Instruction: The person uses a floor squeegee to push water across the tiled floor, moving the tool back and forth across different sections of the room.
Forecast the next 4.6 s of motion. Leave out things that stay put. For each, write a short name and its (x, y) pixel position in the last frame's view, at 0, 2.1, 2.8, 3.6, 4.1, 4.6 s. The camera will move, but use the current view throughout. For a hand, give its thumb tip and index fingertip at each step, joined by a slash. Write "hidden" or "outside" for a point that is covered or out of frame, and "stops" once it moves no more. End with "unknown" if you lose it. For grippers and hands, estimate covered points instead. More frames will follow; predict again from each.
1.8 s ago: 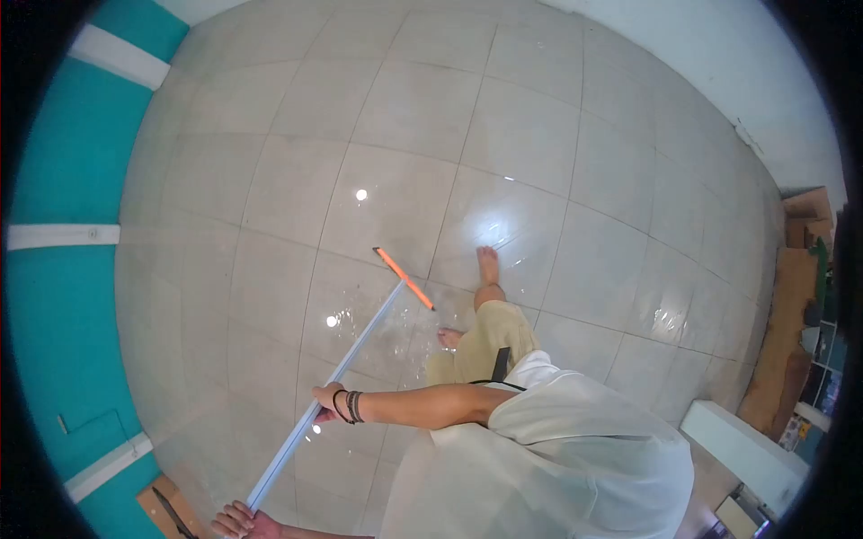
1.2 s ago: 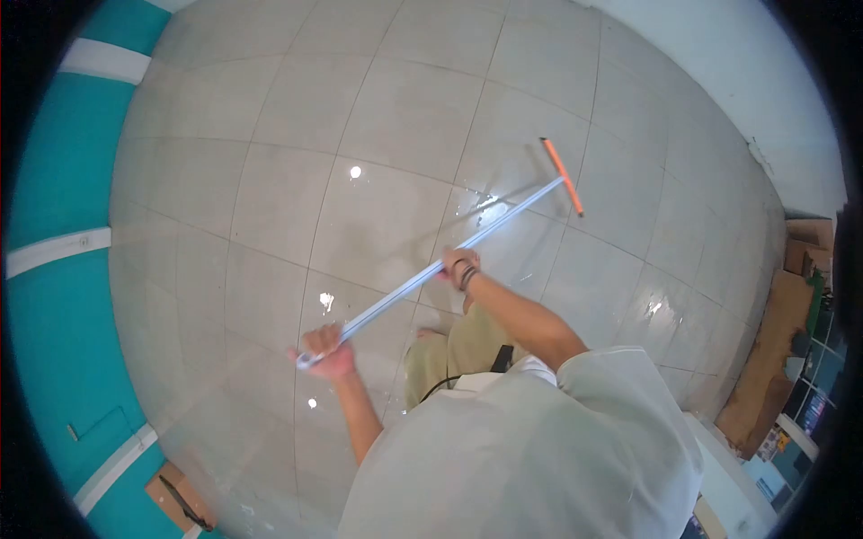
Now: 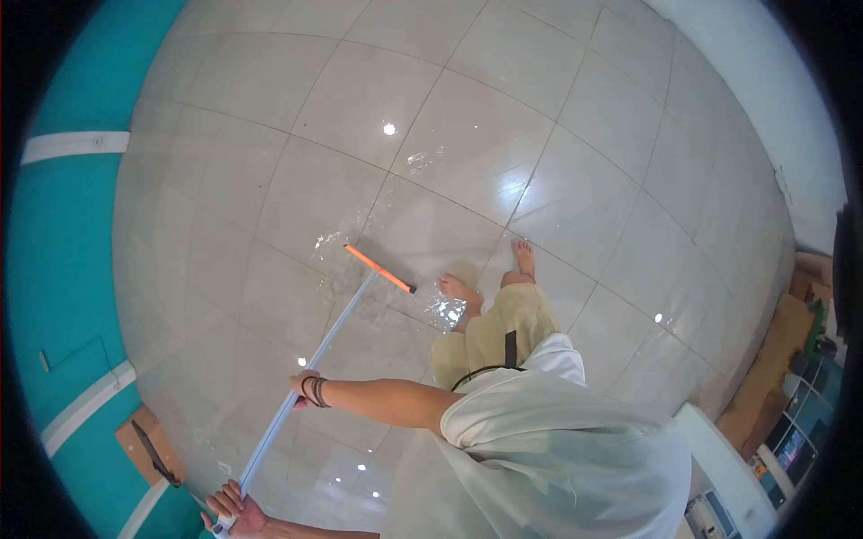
orange floor squeegee with long pale blue handle: (317, 357) hidden (565, 22) (501, 66) (440, 90) outside

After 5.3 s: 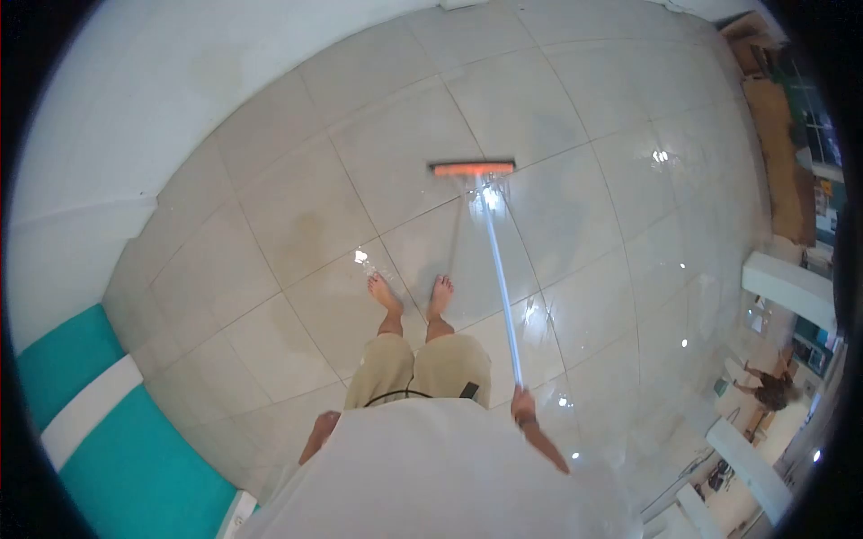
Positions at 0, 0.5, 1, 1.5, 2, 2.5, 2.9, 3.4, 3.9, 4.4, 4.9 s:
orange floor squeegee with long pale blue handle: (499, 269) (482, 323) (505, 83) (468, 76) (428, 34) (471, 162) (469, 293) (432, 137) (390, 79) (444, 281) (437, 288)
left hand: (337, 408)/(339, 409) (308, 347)/(312, 348) (278, 280)/(285, 280) (287, 302)/(293, 302) (242, 302)/(248, 302) (278, 319)/(284, 318) (269, 303)/(275, 303) (273, 329)/(280, 329) (284, 339)/(291, 339) (265, 358)/(271, 358) (286, 358)/(291, 359)
right hand: (517, 381)/(519, 390) (469, 456)/(469, 465) (507, 108)/(502, 122) (477, 102)/(479, 113) (458, 63)/(460, 81) (492, 213)/(497, 232) (483, 399)/(487, 411) (462, 197)/(473, 212) (413, 110)/(431, 127) (465, 370)/(476, 381) (461, 413)/(468, 425)

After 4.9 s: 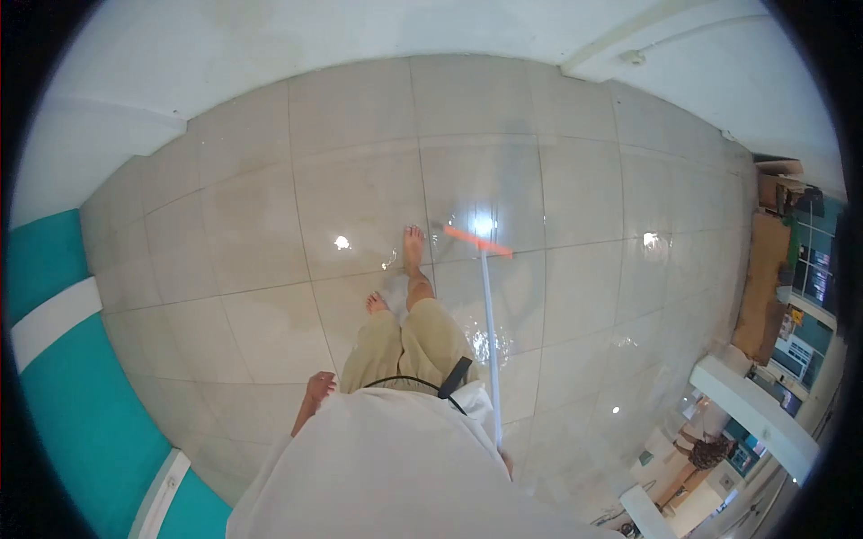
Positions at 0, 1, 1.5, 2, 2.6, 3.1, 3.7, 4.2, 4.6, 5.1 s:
orange floor squeegee with long pale blue handle: (492, 337) (449, 260) (440, 400) (476, 268) (475, 184) (472, 408) (506, 419) (544, 284) (540, 387) (522, 482)
left hand: (331, 370)/(333, 370) (281, 400)/(287, 398) (280, 389)/(285, 388) (296, 391)/(302, 390) (304, 393)/(308, 391) (299, 407)/(302, 405) (340, 438)/(341, 436) (388, 468)/(388, 465) (404, 463)/(404, 461) (403, 462)/(401, 460)
right hand: (495, 444)/(493, 453) (461, 317)/(468, 325) (445, 490)/(448, 497) (483, 325)/(485, 333) (500, 255)/(504, 268) (475, 483)/(476, 488) (502, 477)/(500, 482) (553, 326)/(553, 329) (551, 442)/(551, 445) (525, 529)/(523, 534)

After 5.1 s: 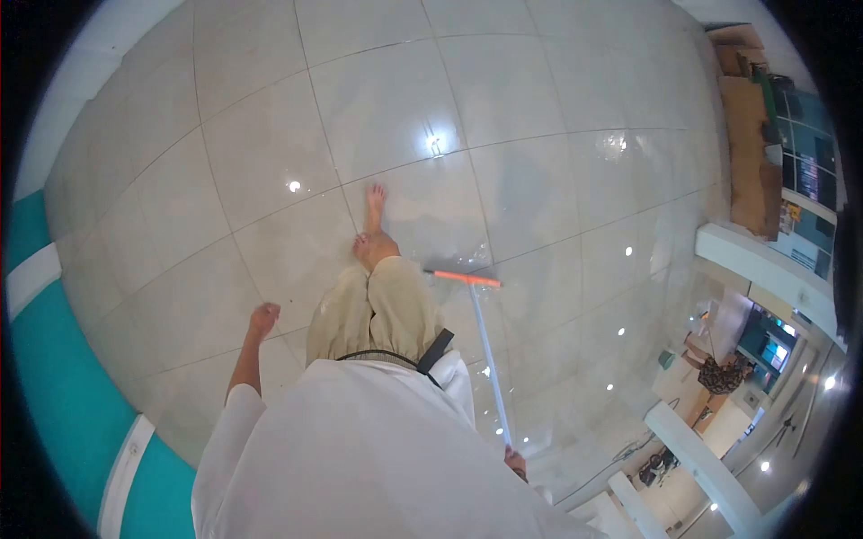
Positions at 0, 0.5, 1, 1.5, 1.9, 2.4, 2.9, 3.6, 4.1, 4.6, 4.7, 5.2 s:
orange floor squeegee with long pale blue handle: (488, 357) (514, 223) (516, 145) (526, 350) (529, 402) (595, 214) (583, 252) (552, 416) (598, 356) (627, 199) (623, 208) (599, 329)
left hand: (275, 304)/(277, 306) (310, 354)/(313, 352) (358, 362)/(357, 358) (341, 359)/(342, 355) (347, 378)/(349, 377) (409, 413)/(409, 410) (453, 391)/(450, 388) (450, 395)/(443, 393) (471, 428)/(471, 427) (516, 417)/(514, 414) (520, 420)/(517, 418) (498, 414)/(497, 413)
right hand: (509, 441)/(510, 453) (526, 277)/(525, 284) (543, 202)/(546, 210) (542, 422)/(543, 427) (538, 459)/(534, 467) (601, 269)/(599, 272) (598, 307)/(596, 311) (562, 467)/(562, 472) (594, 412)/(590, 416) (630, 233)/(626, 237) (628, 245)/(624, 250) (608, 379)/(606, 382)

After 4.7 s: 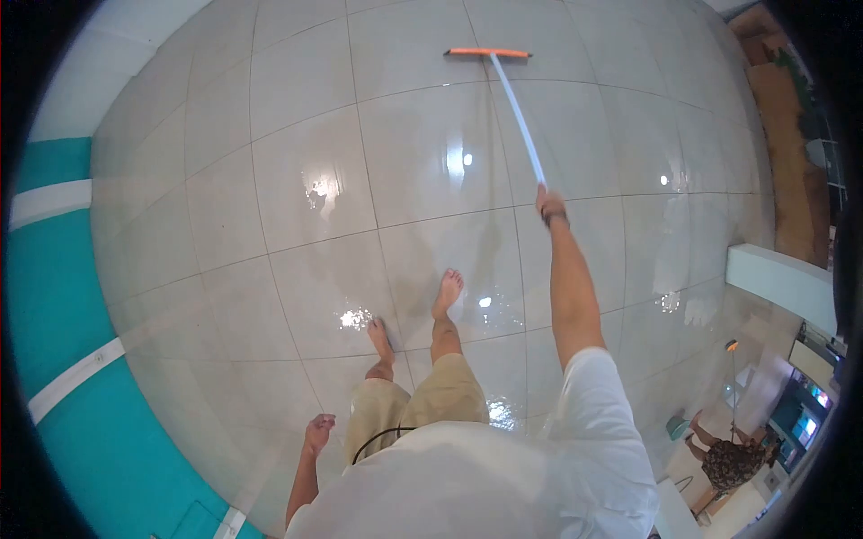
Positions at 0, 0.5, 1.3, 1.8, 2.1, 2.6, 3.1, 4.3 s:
orange floor squeegee with long pale blue handle: (520, 121) (513, 335) (545, 405) (595, 130) (590, 201) (537, 410) (498, 499) (625, 188)
left hand: (329, 418)/(332, 415) (315, 402)/(319, 401) (352, 426)/(353, 426) (409, 395)/(413, 391) (393, 431)/(395, 428) (363, 410)/(365, 409) (369, 415)/(369, 413) (453, 468)/(452, 469)
right hand: (541, 181)/(546, 198) (523, 423)/(525, 429) (522, 497)/(518, 499) (606, 181)/(603, 192) (603, 268)/(601, 276) (533, 483)/(532, 488) outside (629, 246)/(627, 253)

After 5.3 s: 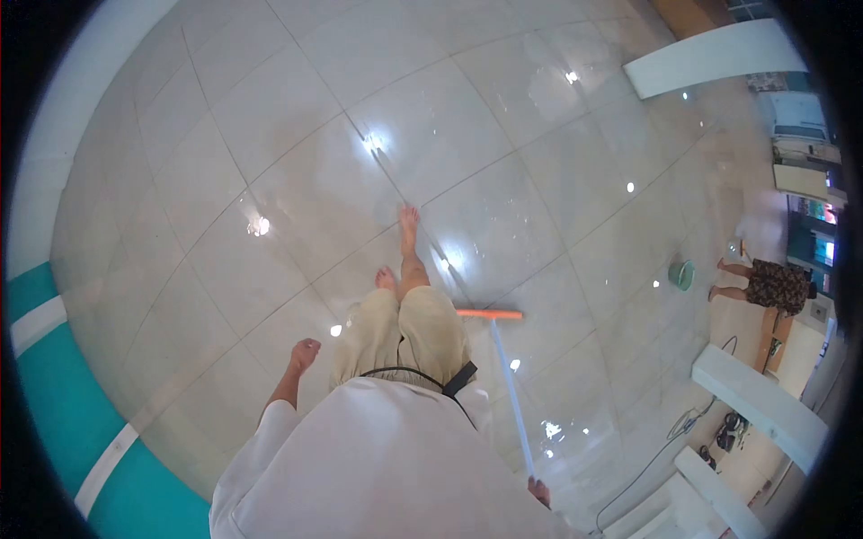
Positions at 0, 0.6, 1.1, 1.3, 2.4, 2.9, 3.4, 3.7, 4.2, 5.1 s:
orange floor squeegee with long pale blue handle: (512, 393) (506, 134) (444, 12) (472, 81) (580, 286) outside (501, 51) (545, 160) (580, 330) (547, 36)
left hand: (317, 342)/(317, 343) (354, 316)/(359, 320) (387, 334)/(391, 336) (388, 340)/(391, 341) (405, 352)/(407, 356) (466, 347)/(464, 349) (471, 367)/(471, 369) (445, 351)/(445, 353) (423, 323)/(425, 323) (481, 292)/(484, 295)
right hand: (531, 474)/(535, 480) (533, 203)/(535, 211) (471, 42)/(480, 54) (518, 132)/(524, 144) (602, 375)/(600, 383) (517, 24)/(520, 37) (539, 98)/(543, 106) (591, 228)/(594, 236) (608, 407)/(611, 414) (556, 54)/(558, 66)

